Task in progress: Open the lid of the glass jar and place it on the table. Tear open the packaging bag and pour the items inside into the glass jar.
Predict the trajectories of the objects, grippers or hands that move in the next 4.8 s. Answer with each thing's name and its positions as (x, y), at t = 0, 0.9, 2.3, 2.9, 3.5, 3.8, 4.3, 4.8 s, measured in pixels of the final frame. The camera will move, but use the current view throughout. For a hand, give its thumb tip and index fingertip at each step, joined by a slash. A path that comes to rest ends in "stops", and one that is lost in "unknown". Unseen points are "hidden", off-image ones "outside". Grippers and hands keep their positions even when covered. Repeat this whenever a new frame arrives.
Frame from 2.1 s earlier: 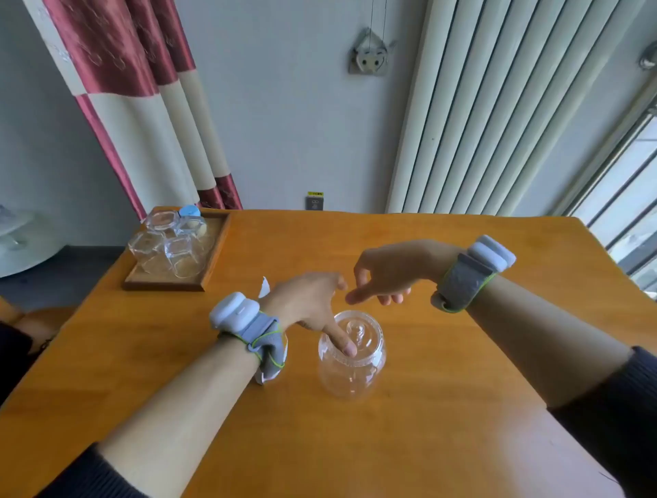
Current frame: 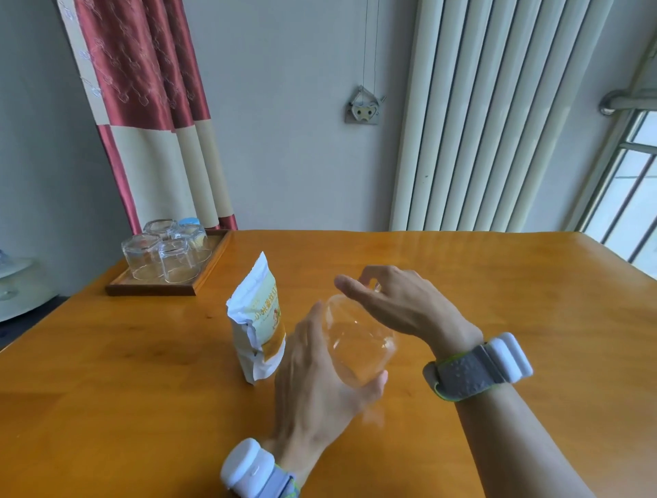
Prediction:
clear glass jar: (359, 339) (351, 335) (337, 331) (338, 331) (323, 352) stops
round glass lid: (368, 296) (365, 292) (393, 287) (397, 343) (393, 353) hidden hidden hidden
left hand: (388, 371)/(330, 297) (382, 379)/(327, 299) (369, 366)/(315, 307) (366, 371)/(312, 315) (309, 401)/(298, 362) (262, 381)/(243, 375) (246, 260)/(246, 282) (251, 275)/(253, 284)
right hand: (338, 274)/(357, 292) (355, 282)/(351, 264) (396, 278)/(395, 259) (399, 338)/(392, 320) (339, 285)/(345, 280) (280, 288)/(289, 289) (272, 271)/(274, 291) (256, 268)/(260, 294)

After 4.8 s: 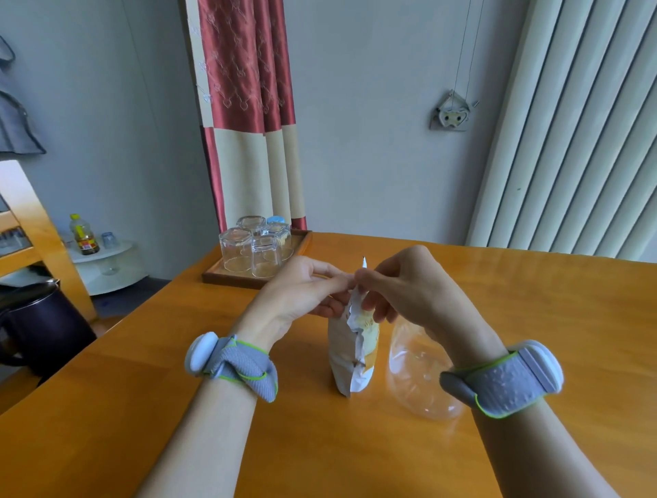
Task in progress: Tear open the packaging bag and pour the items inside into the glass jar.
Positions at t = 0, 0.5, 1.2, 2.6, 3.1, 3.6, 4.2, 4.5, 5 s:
white and yellow foil pouch: (354, 335) (357, 337) (360, 341) (360, 338) (361, 340) (355, 340) (359, 292) (349, 282) (360, 295)
left hand: (353, 278)/(352, 288) (358, 280)/(356, 293) (361, 284)/(356, 292) (344, 287)/(337, 295) (317, 287)/(313, 295) (325, 277)/(324, 289) (372, 308)/(342, 245) (364, 323)/(349, 250) (353, 333)/(371, 263)
right hand: (362, 271)/(364, 299) (362, 277)/(361, 296) (367, 286)/(364, 301) (360, 279)/(379, 288) (391, 285)/(399, 283) (345, 332)/(344, 301) (361, 261)/(392, 275) (355, 255)/(374, 270) (388, 293)/(394, 303)

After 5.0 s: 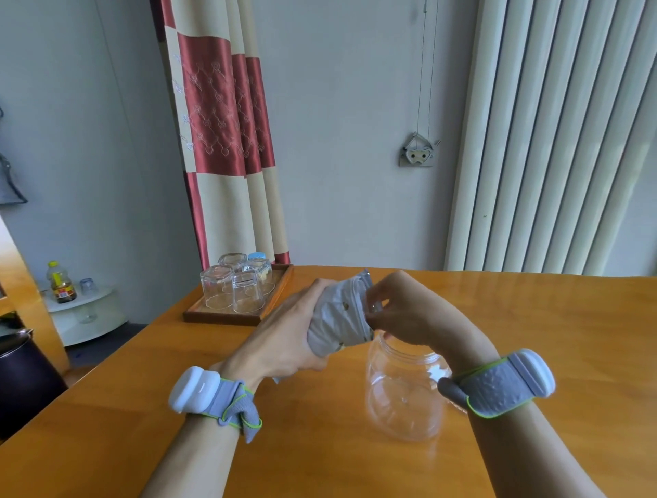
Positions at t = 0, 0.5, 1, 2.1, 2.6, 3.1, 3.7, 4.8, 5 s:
white and yellow foil pouch: (334, 321) (332, 321) (340, 321) (341, 322) (328, 322) (336, 322) (348, 324) (351, 323) (342, 321)
pyramid tea bag: hidden (421, 369) (427, 390) hidden hidden hidden hidden hidden hidden
pyramid tea bag: hidden (397, 323) (396, 402) (396, 402) (396, 402) (396, 402) (396, 402) hidden hidden
left hand: (329, 358)/(342, 290) (328, 360)/(335, 296) (336, 358)/(350, 290) (339, 362)/(352, 296) (326, 360)/(333, 296) (336, 361)/(347, 294) (346, 358)/(361, 293) (345, 359)/(364, 292) (339, 359)/(353, 293)
right hand: (359, 317)/(365, 326) (404, 311)/(415, 313) (365, 307)/(363, 309) (369, 298)/(379, 309) (406, 307)/(424, 311) (370, 295)/(375, 294) (375, 308)/(366, 306) (389, 310)/(384, 314) (376, 296)/(378, 301)

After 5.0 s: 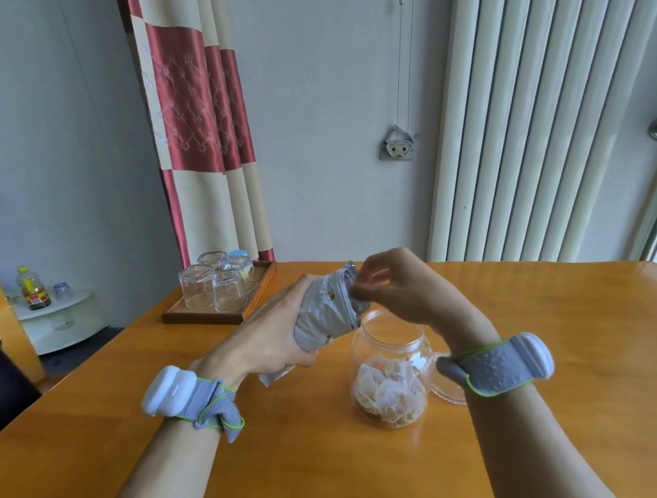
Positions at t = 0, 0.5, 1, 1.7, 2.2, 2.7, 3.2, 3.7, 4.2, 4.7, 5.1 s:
white and yellow foil pouch: (321, 315) (319, 314) (330, 317) (320, 315) (330, 310) (314, 311) (317, 306) (319, 287) (326, 251) (317, 250) (333, 238)
left hand: (319, 354)/(332, 287) (319, 352)/(329, 287) (325, 353)/(341, 289) (315, 353)/(327, 291) (320, 344)/(340, 281) (306, 348)/(320, 285) (315, 343)/(324, 279) (315, 340)/(305, 279) (305, 259)/(325, 269) (327, 233)/(305, 237) (368, 254)/(314, 225)
right hand: (354, 289)/(356, 294) (352, 292)/(355, 288) (362, 311)/(347, 311) (371, 288)/(375, 293) (356, 308)/(346, 310) (385, 293)/(390, 295) (316, 326)/(318, 288) (326, 260)/(330, 272) (357, 225)/(357, 248) (356, 257)/(349, 258) (382, 258)/(358, 268)

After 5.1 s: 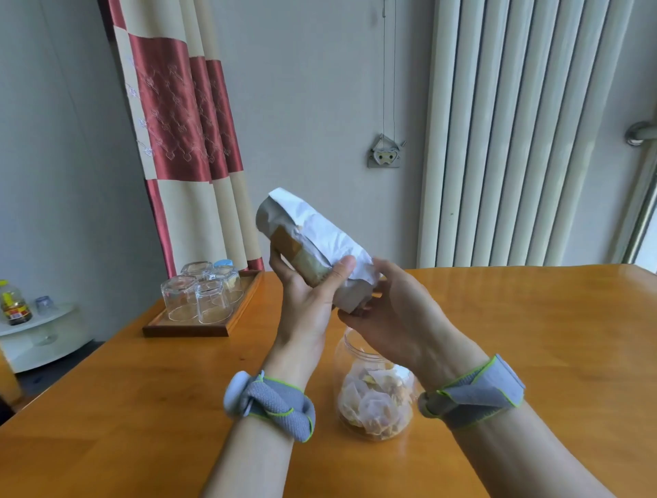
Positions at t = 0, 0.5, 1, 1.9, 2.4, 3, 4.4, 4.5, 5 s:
white and yellow foil pouch: (315, 247) (304, 278) (303, 283) (312, 283) (305, 281) (296, 283) (332, 281) (331, 282) (290, 280)
pyramid tea bag: hidden (359, 289) (380, 330) hidden hidden hidden hidden hidden hidden
pyramid tea bag: hidden hidden hidden hidden (353, 290) (362, 280) hidden hidden hidden
left hand: (350, 263)/(296, 235) (332, 256)/(329, 266) (325, 254)/(327, 268) (335, 257)/(335, 272) (330, 256)/(329, 266) (312, 255)/(318, 267) (363, 260)/(363, 268) (360, 260)/(360, 271) (314, 255)/(314, 267)
right hand: (364, 267)/(341, 277) (366, 296)/(361, 304) (362, 307)/(373, 286) (348, 292)/(346, 270) (355, 285)/(359, 278) (367, 277)/(370, 281) (370, 294)/(363, 297) (371, 285)/(366, 294) (366, 282)/(368, 284)

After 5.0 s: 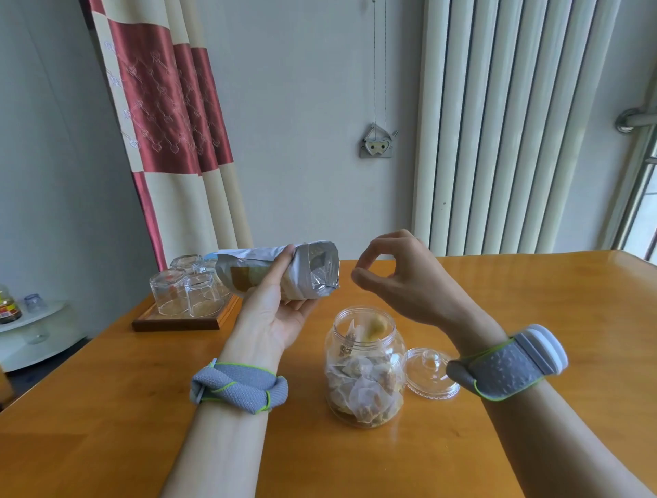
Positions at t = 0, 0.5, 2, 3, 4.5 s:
white and yellow foil pouch: (277, 270) (314, 263) (281, 258) (280, 253) (302, 268)
left hand: (300, 244)/(301, 256) (346, 242)/(348, 252) (307, 240)/(296, 248) (320, 244)/(304, 249) (322, 242)/(332, 259)
right hand: (354, 269)/(355, 272) (352, 282)/(332, 270) (355, 260)/(353, 270) (338, 264)/(321, 286) (337, 283)/(342, 275)

